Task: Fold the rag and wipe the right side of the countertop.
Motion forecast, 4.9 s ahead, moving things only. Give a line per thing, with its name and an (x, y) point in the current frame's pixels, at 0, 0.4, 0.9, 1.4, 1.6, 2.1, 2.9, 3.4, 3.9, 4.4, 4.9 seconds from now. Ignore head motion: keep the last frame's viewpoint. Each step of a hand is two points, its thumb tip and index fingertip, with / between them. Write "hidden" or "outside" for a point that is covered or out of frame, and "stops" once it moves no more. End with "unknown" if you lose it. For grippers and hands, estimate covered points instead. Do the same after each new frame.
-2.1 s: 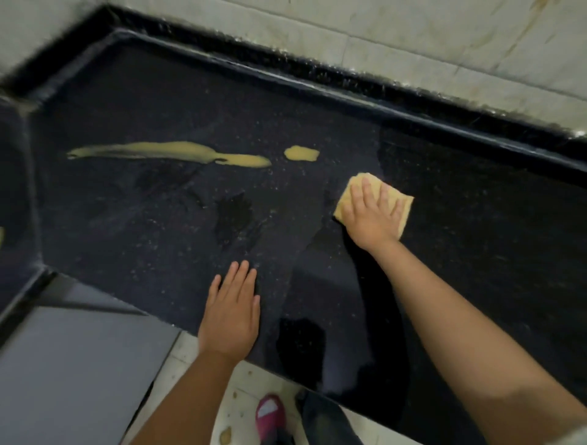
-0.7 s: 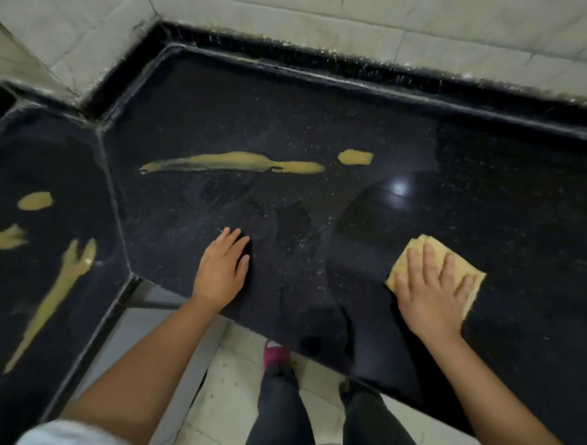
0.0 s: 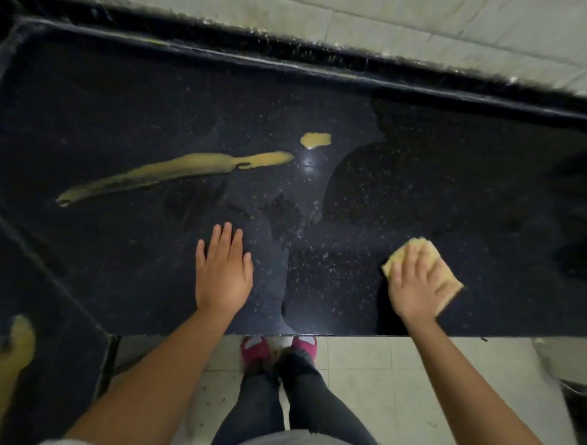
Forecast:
folded yellow rag: (422, 274) (344, 301) (298, 251) (331, 200) (309, 256) (424, 162) (368, 183) (337, 178) (357, 160) (380, 105) (318, 121)
left hand: (246, 247)/(235, 222) (245, 247)/(235, 222) (246, 256)/(236, 250) (246, 253)/(237, 244) (246, 256)/(235, 248) (259, 222)/(237, 209) (265, 221)/(237, 208) (260, 225)/(236, 216) (261, 223)/(236, 216) (256, 226)/(236, 218) (256, 216)/(236, 215)
right hand: (396, 262)/(413, 241) (329, 310)/(320, 278) (276, 250)/(272, 236) (307, 199)/(312, 175) (287, 259)/(283, 247) (406, 157)/(411, 141) (360, 195)/(346, 187) (321, 191)/(312, 179) (338, 165)/(334, 152) (361, 101)/(368, 89) (302, 130)/(294, 110)

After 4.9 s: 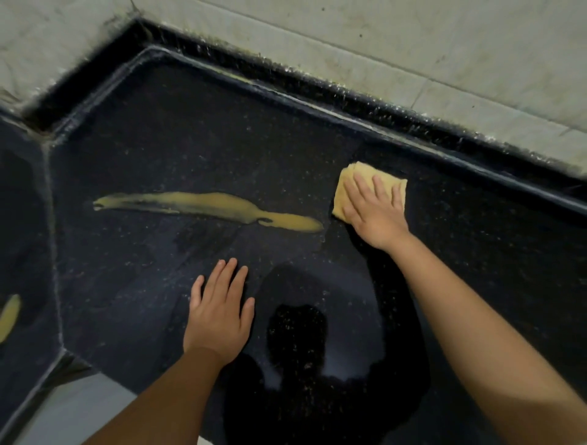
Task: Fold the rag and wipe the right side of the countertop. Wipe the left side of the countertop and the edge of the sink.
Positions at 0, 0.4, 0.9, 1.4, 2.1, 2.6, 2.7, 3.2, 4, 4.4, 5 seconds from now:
folded yellow rag: (370, 195) (412, 226) (348, 312) (251, 230) (276, 207) (266, 340) (285, 300) (285, 415) (263, 301) (135, 313) (128, 284)
left hand: (248, 285)/(237, 271) (250, 295)/(238, 264) (243, 297)/(238, 259) (130, 272)/(140, 258) (131, 268)/(151, 250) (136, 266)/(150, 244) (139, 264)/(149, 239) (137, 266)/(145, 238) (85, 324)/(100, 320) (44, 329)/(59, 326) (80, 237)/(83, 207)
right hand: (345, 201)/(347, 175) (381, 219)/(397, 199) (317, 329)/(322, 302) (218, 234)/(239, 209) (247, 207)/(268, 185) (233, 343)/(255, 306) (251, 294)/(288, 269) (250, 410)/(273, 368) (226, 310)/(258, 270) (96, 335)/(120, 318) (86, 294)/(125, 275)

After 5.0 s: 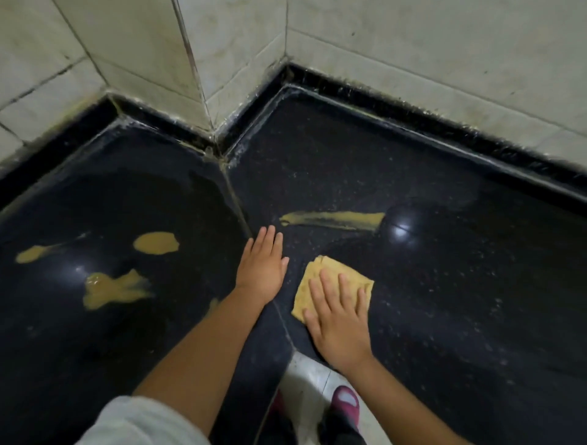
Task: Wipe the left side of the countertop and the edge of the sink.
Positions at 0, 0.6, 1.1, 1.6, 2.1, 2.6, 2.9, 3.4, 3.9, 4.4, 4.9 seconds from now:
folded yellow rag: (332, 293) (329, 279) (452, 242) (362, 260) (309, 240) (321, 227) (444, 275) (380, 191) (457, 172) (440, 202) (324, 142)
left hand: (285, 250)/(277, 224) (284, 251)/(277, 224) (287, 250)/(279, 224) (259, 227)/(243, 207) (256, 226)/(240, 207) (256, 227)/(241, 206) (277, 232)/(274, 235) (325, 206)/(304, 187) (325, 211)/(304, 188) (332, 208)/(305, 187) (294, 186)/(278, 166)
right hand: (308, 300)/(313, 285) (304, 282)/(312, 264) (425, 235)/(438, 219) (345, 270)/(340, 264) (289, 255)/(283, 238) (300, 238)/(298, 218) (422, 286)/(412, 266) (361, 196)/(360, 177) (431, 168)/(441, 157) (420, 208)/(418, 191) (305, 151)/(303, 134)

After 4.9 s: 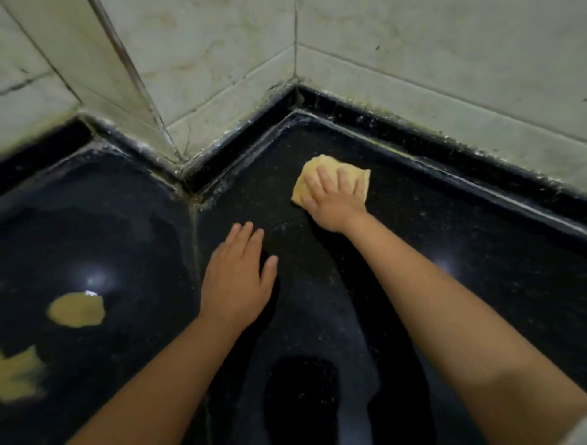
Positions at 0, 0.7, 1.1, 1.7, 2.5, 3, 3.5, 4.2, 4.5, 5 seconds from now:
folded yellow rag: (331, 184) (314, 153) (347, 168) (270, 186) (222, 266) (264, 221) (225, 420) (117, 433) outside outside
left hand: (273, 248)/(258, 217) (196, 249)/(206, 212) (196, 249)/(205, 214) (190, 254)/(202, 217) (167, 244)/(160, 227) (193, 289)/(190, 253) (184, 292)/(187, 258) outside outside outside
right hand: (303, 195)/(306, 172) (286, 159)/(294, 140) (323, 179)/(329, 160) (247, 203)/(245, 180) (189, 289)/(186, 255) (233, 232)/(235, 208) outside/(201, 434) outside/(76, 413) outside outside

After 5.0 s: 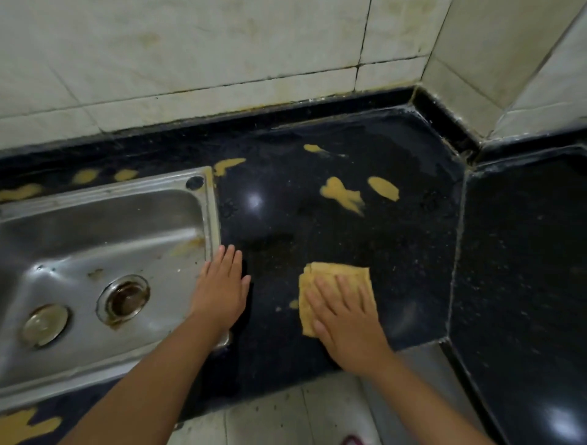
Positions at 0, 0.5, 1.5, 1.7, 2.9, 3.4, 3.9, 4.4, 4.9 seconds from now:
folded yellow rag: (336, 299) (411, 257) (298, 334) (423, 300) (315, 301) (382, 326) (447, 220) (371, 179) (413, 177)
left hand: (247, 266)/(235, 240) (249, 269)/(237, 243) (249, 271)/(236, 246) (249, 269)/(236, 245) (248, 270)/(237, 245) (249, 269)/(237, 244) (288, 213)/(281, 195) (301, 203)/(290, 191) (303, 200)/(291, 190)
right hand: (318, 307)/(314, 302) (380, 258)/(390, 237) (281, 341)/(281, 330) (397, 301)/(403, 280) (290, 321)/(295, 295) (357, 328)/(363, 325) (423, 224)/(431, 205) (362, 183)/(351, 169) (388, 177)/(395, 161)

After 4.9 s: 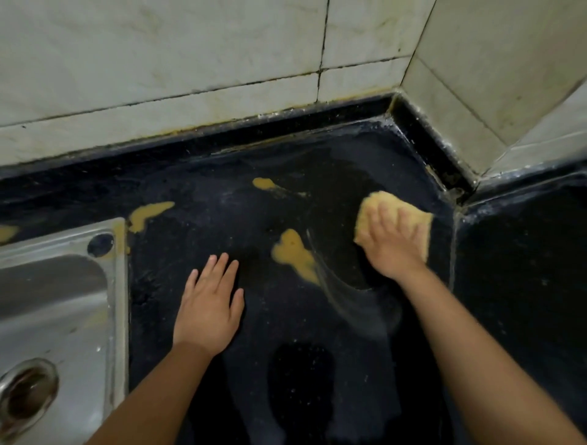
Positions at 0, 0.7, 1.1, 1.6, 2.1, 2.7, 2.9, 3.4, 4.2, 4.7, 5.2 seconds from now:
folded yellow rag: (393, 228) (385, 241) (405, 345) (390, 402) (340, 370) (332, 253) (386, 284) (403, 175) (378, 196) (256, 189) (299, 183)
left hand: (242, 285)/(233, 253) (238, 281)/(233, 249) (239, 281)/(232, 250) (238, 283)/(232, 252) (237, 282)/(231, 251) (238, 280)/(231, 248) (237, 279)/(232, 249) (240, 227)/(233, 202) (242, 228)/(235, 204) (215, 222)/(203, 197) (212, 257)/(203, 232)
right hand: (361, 228)/(369, 203) (356, 242)/(364, 216) (388, 355)/(382, 331) (375, 423)/(358, 380) (320, 392)/(315, 363) (303, 268)/(307, 240) (353, 305)/(361, 268) (379, 184)/(387, 164) (351, 204)/(361, 183) (238, 200)/(229, 184) (274, 196)/(273, 176)

